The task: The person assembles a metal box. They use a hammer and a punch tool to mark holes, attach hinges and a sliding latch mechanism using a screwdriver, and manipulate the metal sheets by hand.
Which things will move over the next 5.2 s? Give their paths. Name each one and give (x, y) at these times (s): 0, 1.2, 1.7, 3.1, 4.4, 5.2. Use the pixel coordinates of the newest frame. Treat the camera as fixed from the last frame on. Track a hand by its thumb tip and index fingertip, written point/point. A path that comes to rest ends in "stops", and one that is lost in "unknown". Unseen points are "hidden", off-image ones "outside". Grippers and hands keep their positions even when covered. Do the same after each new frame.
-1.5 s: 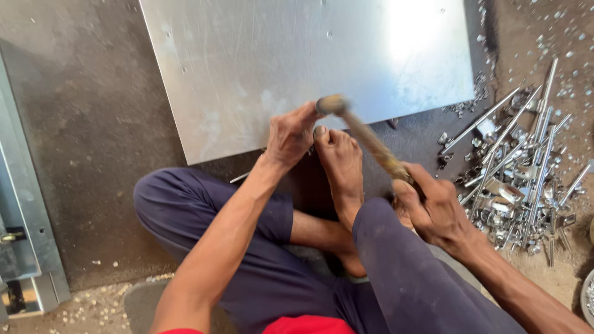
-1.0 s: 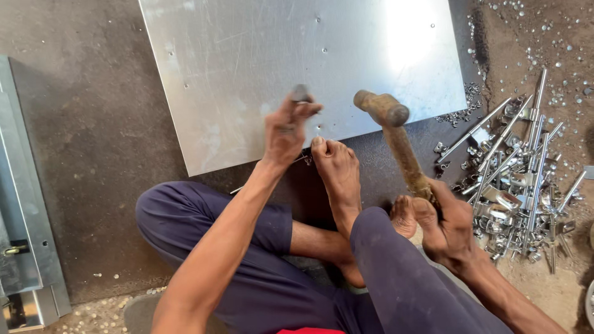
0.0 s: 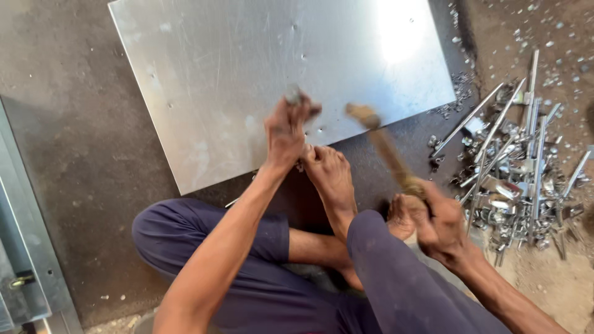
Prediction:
wooden-handled hammer: (388, 156) (407, 132) (460, 142) (315, 120) (366, 91) (356, 131)
steel punch: (293, 104) (333, 99) (335, 108) (245, 68) (305, 77) (301, 85)
left hand: (306, 98)/(306, 89) (331, 105)/(339, 89) (336, 109)/(341, 101) (242, 75)/(242, 66) (292, 88)/(294, 73) (300, 86)/(300, 81)
right hand: (407, 196)/(407, 176) (421, 185)/(413, 181) (428, 181)/(422, 175) (340, 157)/(343, 133) (378, 154)/(380, 142) (378, 175)/(378, 161)

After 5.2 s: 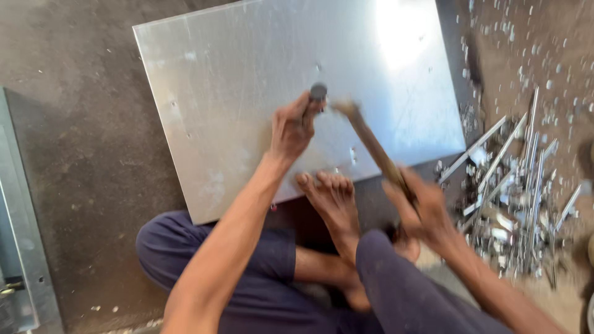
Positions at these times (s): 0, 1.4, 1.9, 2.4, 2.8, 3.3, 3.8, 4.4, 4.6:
wooden-handled hammer: (374, 148) (402, 209) stops
steel punch: (316, 100) (314, 231) stops
small metal latch bracket: hidden (280, 208) (277, 207) (223, 196) (312, 163) (315, 172) (319, 183) (310, 120) (307, 122)
latch rod with red hasp: (274, 207) (274, 207) (289, 212) (267, 217) stops
left hand: (322, 102)/(322, 97) (273, 222)/(273, 195) (277, 215)/(279, 198) (226, 205)/(218, 196) (308, 178)/(312, 166) (313, 189)/(315, 178) (309, 193)/(315, 183) (296, 121)/(297, 117) (297, 122)/(295, 117)
right hand: (390, 192)/(390, 179) (457, 119)/(461, 115) (457, 114)/(461, 110) (414, 147)/(417, 143) (324, 180)/(322, 173) (336, 182)/(332, 174) (328, 183)/(322, 174) (322, 119)/(323, 114) (318, 121)/(319, 114)

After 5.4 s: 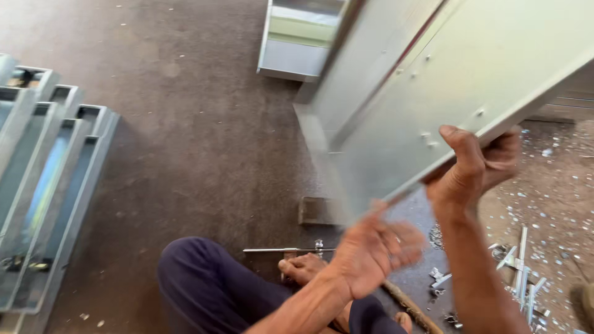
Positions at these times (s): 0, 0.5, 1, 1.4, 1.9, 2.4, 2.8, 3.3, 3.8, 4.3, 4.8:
galvanized sheet metal box lid: (432, 93) (331, 145) (336, 129) (338, 118) (330, 147) (332, 146) (327, 142) (331, 146) (342, 153) (341, 146) (353, 136)
wooden-handled hammer: (408, 304) (408, 304) (408, 304) (408, 304) (408, 304) (397, 272) (402, 276) (414, 257) (383, 234) (382, 239) (407, 195)
rectangular steel anvil block: (322, 211) (336, 204) (349, 197) (348, 179) hidden hidden hidden hidden hidden hidden hidden
left hand: (383, 201)/(408, 215) (313, 199)/(321, 197) (339, 168)/(340, 171) (329, 147)/(325, 153) (331, 219)/(328, 221) (335, 214)/(336, 210) (334, 213)/(336, 208) (336, 215)/(336, 206) (341, 218)/(334, 202) (340, 217)/(334, 203) (338, 209)/(339, 200)
right hand: (450, 132)/(471, 132) (365, 196)/(355, 196) (339, 204)/(348, 188) (331, 183)/(354, 173) (402, 221)/(411, 216) (407, 293)/(413, 275) (419, 303)/(426, 299) (415, 293)/(414, 286) (393, 264)/(397, 276) (397, 271)/(402, 277) (405, 239)/(407, 242)

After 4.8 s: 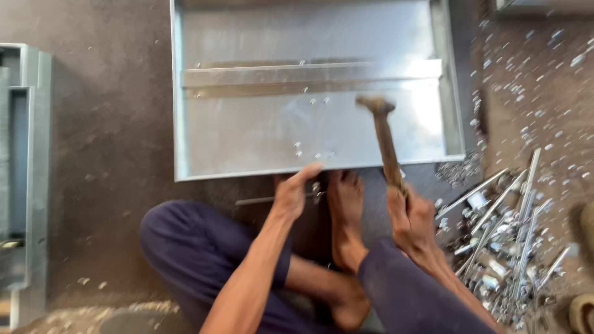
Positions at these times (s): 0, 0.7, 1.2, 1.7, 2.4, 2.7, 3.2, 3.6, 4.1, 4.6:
galvanized sheet metal box lid: (316, 83) (328, 87) (344, 95) (341, 87) (327, 85) (352, 88) stops
wooden-handled hammer: (387, 148) (401, 142) (378, 185) (417, 237) (405, 229) (371, 231) stops
small metal latch bracket: (391, 181) (391, 181) (391, 181) (391, 181) (391, 181) (395, 185) (402, 191) (403, 185) (406, 186) (391, 190)
left hand: (310, 172)/(311, 160) (322, 173)/(312, 160) (321, 169)/(304, 150) (319, 173)/(300, 151) (330, 172)/(328, 188) (396, 186)/(409, 182) (400, 190)/(405, 186) (397, 189)/(401, 180) (401, 193)/(403, 180) (388, 196)/(389, 176)
right hand: (387, 198)/(390, 198) (392, 191)/(404, 191) (392, 222)/(391, 221) (406, 217)/(406, 236) (417, 261)/(429, 259) (457, 205)/(463, 201) (444, 192)/(446, 183) (445, 188)/(442, 183) (415, 195)/(416, 191) (412, 197)/(408, 186)

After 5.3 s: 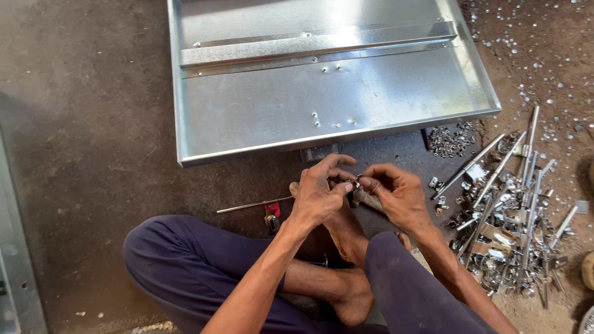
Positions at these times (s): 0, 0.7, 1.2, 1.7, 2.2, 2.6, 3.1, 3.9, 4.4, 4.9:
galvanized sheet metal box lid: (325, 60) (325, 60) outside outside (316, 75) (312, 74) (311, 79) (314, 88) (325, 78) (326, 89)
wooden-handled hammer: (371, 202) (371, 202) (371, 202) (371, 202) (371, 202) (371, 202) (371, 202) (388, 210) (354, 167) (346, 171)
small metal latch bracket: (355, 183) (346, 183) (321, 44) outside hidden hidden hidden hidden hidden hidden
left hand: (348, 185)/(352, 161) (322, 168)/(321, 145) outside outside (305, 137)/(309, 116) (290, 143)/(293, 132) (298, 161)/(301, 161) (309, 182)/(309, 184) (306, 174)/(311, 170) (308, 175)/(307, 171)
right hand: (364, 183)/(363, 177) (359, 185)/(354, 177) (335, 67)/(337, 50) outside (368, 115)/(353, 118) (339, 135)/(334, 135) (364, 153)/(380, 146) (411, 229)/(419, 225) (374, 206)/(369, 208) (377, 202)/(378, 210)

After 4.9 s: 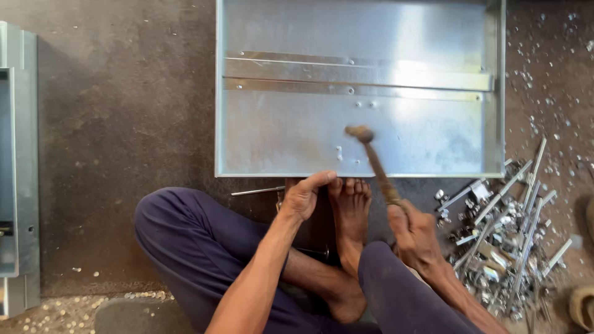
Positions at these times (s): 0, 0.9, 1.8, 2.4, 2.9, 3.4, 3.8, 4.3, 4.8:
galvanized sheet metal box lid: (360, 83) (355, 76) (357, 58) (359, 55) (354, 50) (357, 45) (359, 48) (351, 52) outside
wooden-handled hammer: (378, 172) (411, 207) (408, 211) (392, 187) (377, 158) (420, 206) (377, 166) (387, 191) (413, 219)
left hand: (329, 169)/(328, 164) (334, 162)/(338, 162) (317, 133)/(328, 132) (251, 97)/(229, 113) (259, 119)/(240, 108) (258, 120)/(241, 109) (259, 121)/(241, 111) (276, 169)/(282, 104) (135, 9)/outside
right hand: (396, 206)/(394, 214) (424, 239)/(436, 239) (342, 150)/(351, 126) (411, 215)/(415, 206) (397, 197)/(392, 206) (412, 187)/(406, 198) (395, 201)/(391, 203) (398, 217)/(409, 214) (361, 182)/(362, 163)

